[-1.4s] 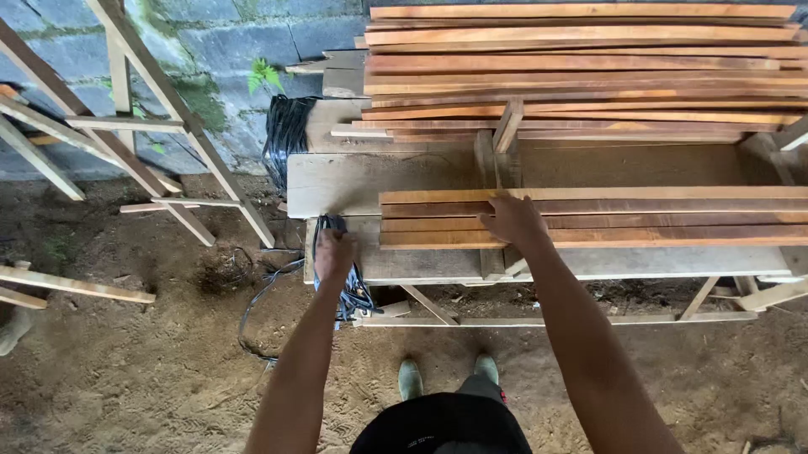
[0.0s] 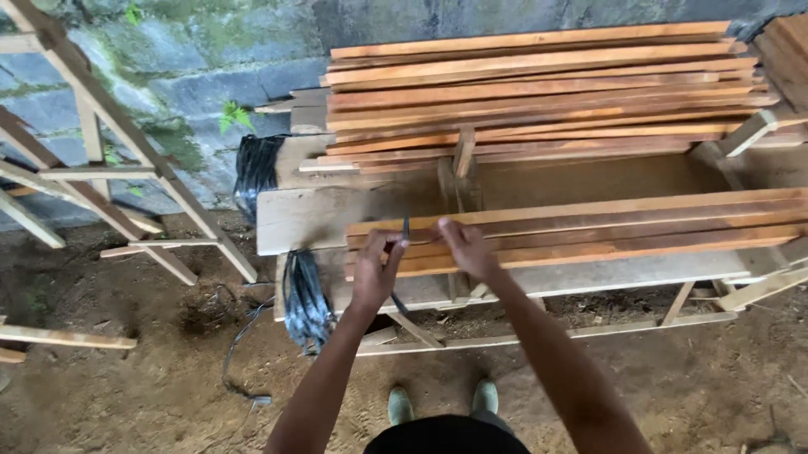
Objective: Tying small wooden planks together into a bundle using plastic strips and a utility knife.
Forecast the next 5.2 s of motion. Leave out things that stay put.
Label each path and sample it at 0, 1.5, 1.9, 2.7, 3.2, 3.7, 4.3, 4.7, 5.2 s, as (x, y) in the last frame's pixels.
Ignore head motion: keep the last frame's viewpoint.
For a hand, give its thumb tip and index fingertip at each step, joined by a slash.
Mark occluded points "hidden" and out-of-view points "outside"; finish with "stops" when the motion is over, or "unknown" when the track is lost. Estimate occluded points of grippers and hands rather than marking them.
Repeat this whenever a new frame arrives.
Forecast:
black plastic tying strip: (403, 246) (522, 190) (507, 182) (547, 191) (564, 187) (585, 175) (573, 154) (536, 185) (511, 214)
left hand: (404, 242)/(402, 240) (492, 183)/(498, 187) (442, 174)/(451, 180) (544, 193)/(545, 199) (540, 185)/(543, 191) (516, 184)/(516, 186) (542, 253)/(541, 258) (518, 269)/(515, 269) (510, 299)/(516, 274)
right hand: (431, 219)/(428, 237) (582, 194)/(574, 200) (598, 186)/(593, 189) (561, 193)/(550, 186) (589, 190)/(583, 188) (600, 184)/(601, 158) (590, 142)/(580, 143) (545, 176)/(541, 178) (531, 208)/(529, 212)

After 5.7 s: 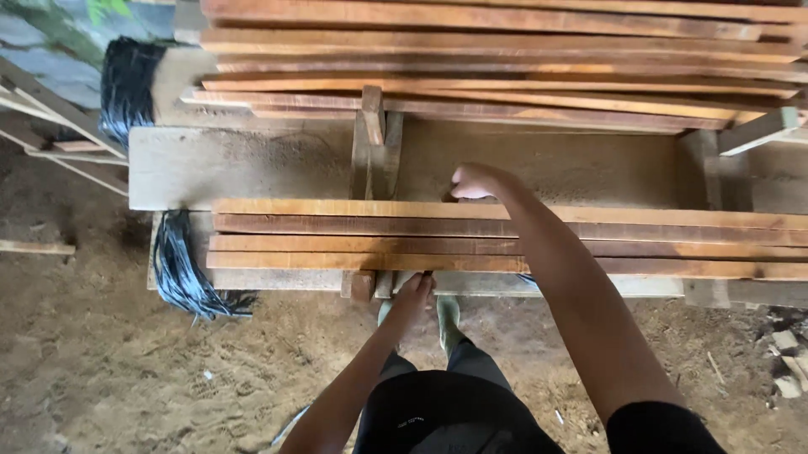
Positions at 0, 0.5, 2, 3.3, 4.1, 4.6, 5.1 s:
black plastic tying strip: (449, 197) (439, 255) (426, 209) stops
left hand: (429, 277)/(435, 288) (424, 287)/(426, 301) (427, 179)/(432, 187) (432, 188)/(435, 183) (432, 197)/(435, 209) (442, 192)/(435, 201) (435, 202)/(427, 200)
right hand: (458, 200)/(465, 199) (456, 220)/(452, 222) (432, 182)/(438, 181) (442, 186)/(439, 189) (456, 181)/(451, 176) (453, 197)/(452, 187) (439, 198)/(440, 190)

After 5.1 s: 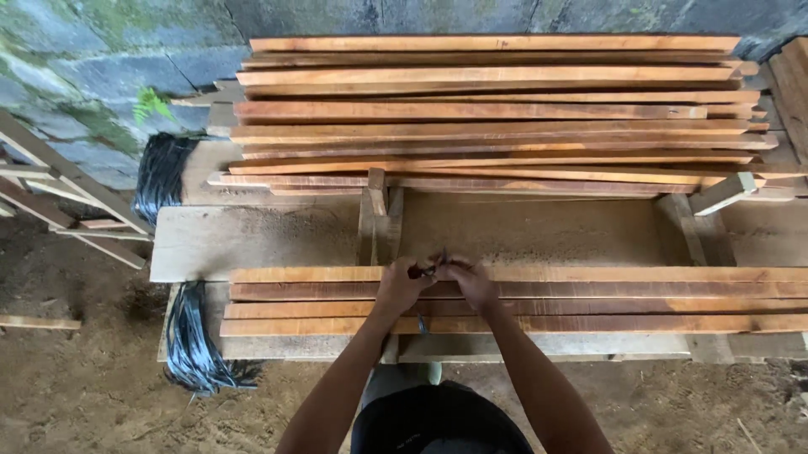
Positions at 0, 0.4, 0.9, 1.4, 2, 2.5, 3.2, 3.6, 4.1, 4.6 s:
left hand: (433, 272)/(426, 270) (422, 262)/(418, 271) (419, 265)/(414, 260) (417, 252)/(417, 254) (412, 248)/(389, 240) (422, 257)/(417, 270) (413, 256)/(411, 252) (427, 258)/(421, 262) (422, 262)/(412, 277) (424, 263)/(411, 278)
right hand: (436, 268)/(437, 260) (435, 265)/(433, 271) (442, 261)/(434, 257) (433, 257)/(435, 253) (447, 233)/(450, 232) (434, 254)/(433, 251) (438, 244)/(440, 244) (432, 249)/(438, 250) (433, 253)/(437, 261) (437, 245)/(447, 241)

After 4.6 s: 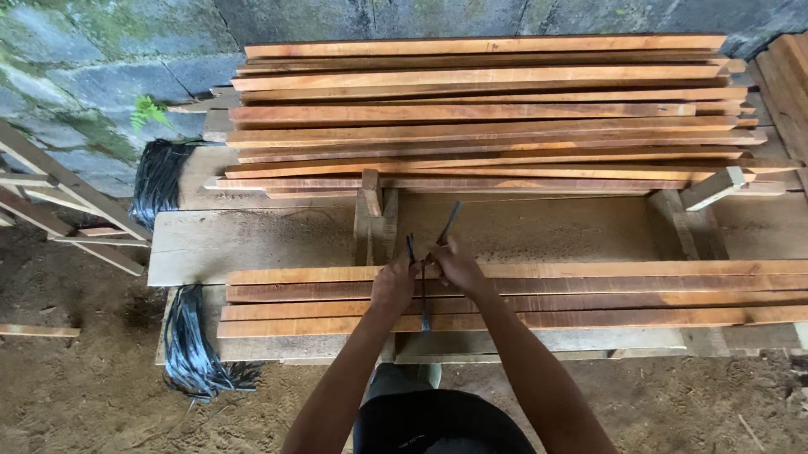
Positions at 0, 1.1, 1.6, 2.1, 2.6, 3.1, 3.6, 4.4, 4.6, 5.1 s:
black plastic tying strip: (423, 280) (426, 280) (427, 282) (432, 283) (430, 286) (426, 283) (420, 282) (423, 287) (424, 286) (420, 297)
left hand: (420, 264)/(408, 279) (416, 273)/(410, 273) (417, 277)/(416, 274) (423, 274)/(423, 273) (420, 279)/(425, 281) (419, 266)/(419, 271) (423, 262)/(420, 268) (404, 257)/(412, 265) (405, 264)/(412, 268) (401, 251)/(413, 258)
right hand: (433, 246)/(443, 242) (433, 249)/(433, 259) (433, 245)/(435, 256) (431, 254)/(437, 258) (435, 253)/(437, 258) (429, 256)/(431, 265) (420, 251)/(425, 259) (434, 250)/(434, 252) (434, 247)/(435, 248) (424, 220)/(420, 232)

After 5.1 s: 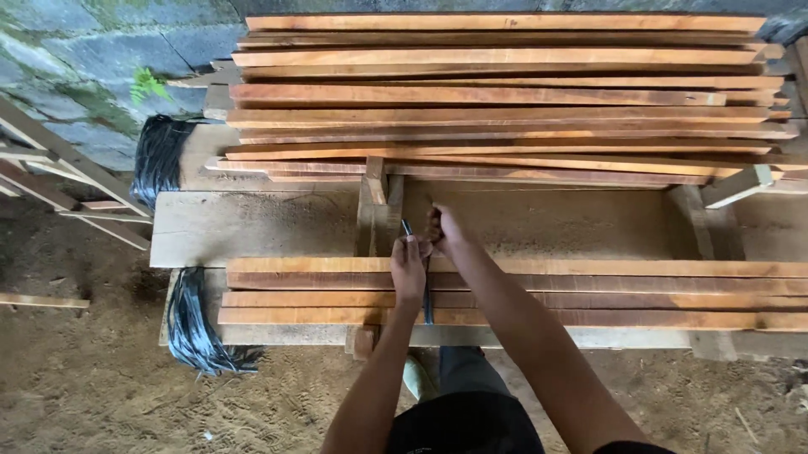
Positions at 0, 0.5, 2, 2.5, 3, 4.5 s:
left hand: (411, 233)/(423, 241) (410, 246)/(420, 262) (406, 261)/(414, 263) (411, 260)/(421, 268) (417, 265)/(432, 274) (412, 252)/(423, 266)
right hand: (434, 202)/(429, 214) (442, 202)/(434, 207) (408, 214)/(420, 221) (432, 209)/(443, 220) (412, 219)/(418, 230) (435, 210)/(438, 219)

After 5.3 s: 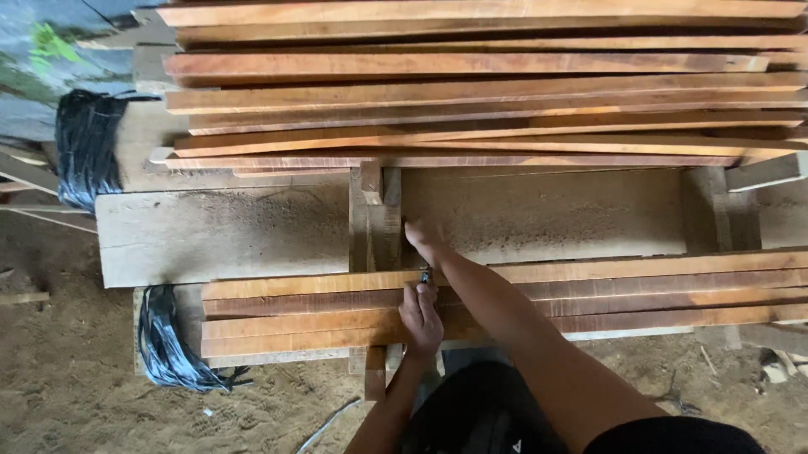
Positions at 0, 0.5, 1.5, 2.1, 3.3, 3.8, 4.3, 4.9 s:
black plastic tying strip: (427, 276) (418, 261) (414, 269) (406, 258) (409, 277) (409, 266) (413, 299) (412, 299)
left hand: (419, 287)/(432, 296) (409, 272)/(423, 285) (408, 277)/(422, 292) (395, 266)/(412, 283) (402, 280)/(418, 293) (399, 278)/(406, 274) (386, 236)/(389, 245) (384, 235)/(385, 234)
right hand: (401, 226)/(410, 233) (403, 206)/(407, 214) (404, 210)/(409, 216) (395, 195)/(422, 195) (395, 211)/(400, 229) (403, 203)/(404, 220) (425, 244)/(432, 261) (421, 296)/(409, 276)

